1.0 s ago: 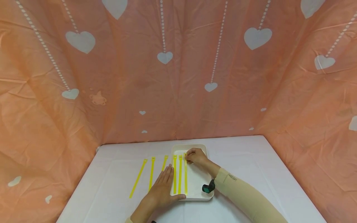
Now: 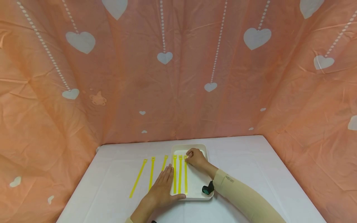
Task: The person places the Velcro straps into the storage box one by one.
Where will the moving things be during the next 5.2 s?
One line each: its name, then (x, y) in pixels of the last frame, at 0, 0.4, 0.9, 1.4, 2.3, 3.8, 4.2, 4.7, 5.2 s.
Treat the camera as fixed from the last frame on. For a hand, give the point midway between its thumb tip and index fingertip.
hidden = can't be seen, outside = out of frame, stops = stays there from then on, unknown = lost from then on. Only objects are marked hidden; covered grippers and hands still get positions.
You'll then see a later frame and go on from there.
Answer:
left hand: (177, 182) (177, 182) (176, 179) (167, 170) (146, 162) (142, 163) stops
right hand: (184, 159) (184, 158) (190, 158) (194, 167) (199, 179) (198, 176) stops

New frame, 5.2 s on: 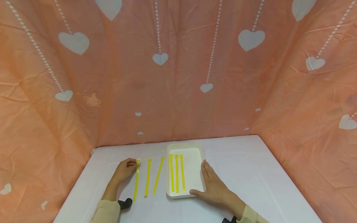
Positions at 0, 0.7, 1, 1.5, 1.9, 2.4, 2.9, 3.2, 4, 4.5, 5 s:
yellow Velcro strap: (137, 180) (138, 175) (143, 169) (154, 164) (167, 162) (179, 166) (188, 166) (192, 164) (196, 168) (200, 171) (201, 171)
left hand: (135, 164) (136, 158) (139, 154) (149, 148) (161, 147) (174, 150) (183, 151) (187, 151) (191, 153) (193, 156) (194, 157)

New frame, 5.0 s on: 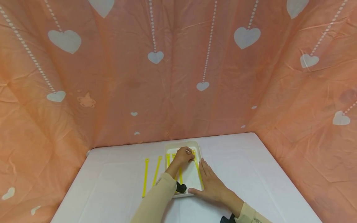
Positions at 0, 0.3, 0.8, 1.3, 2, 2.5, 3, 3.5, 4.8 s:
left hand: (191, 156) (191, 156) (191, 156) (191, 156) (183, 153) (172, 150) (158, 153) (146, 157) (143, 162)

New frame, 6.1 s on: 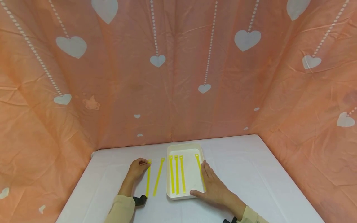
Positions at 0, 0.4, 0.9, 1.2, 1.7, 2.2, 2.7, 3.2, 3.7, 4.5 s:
yellow Velcro strap: (148, 179) (148, 178) (148, 178) (146, 176) (147, 171) (154, 166) (171, 163) (181, 163) (188, 166) (193, 169)
left hand: (146, 164) (144, 164) (143, 162) (141, 160) (142, 153) (147, 146) (163, 144) (174, 145) (182, 148) (187, 151)

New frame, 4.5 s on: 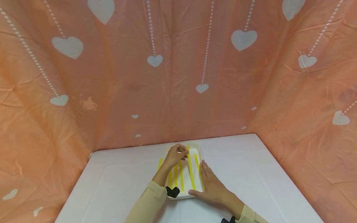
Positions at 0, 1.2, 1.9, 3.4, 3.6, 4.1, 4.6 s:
left hand: (186, 151) (188, 157) (188, 157) (186, 156) (184, 155) (177, 154) (164, 152)

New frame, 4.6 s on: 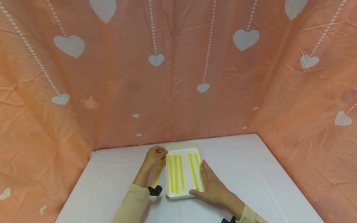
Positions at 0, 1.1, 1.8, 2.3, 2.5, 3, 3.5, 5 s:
left hand: (164, 152) (157, 159) (158, 161) (158, 161) (158, 161) (158, 161) (158, 161) (153, 159)

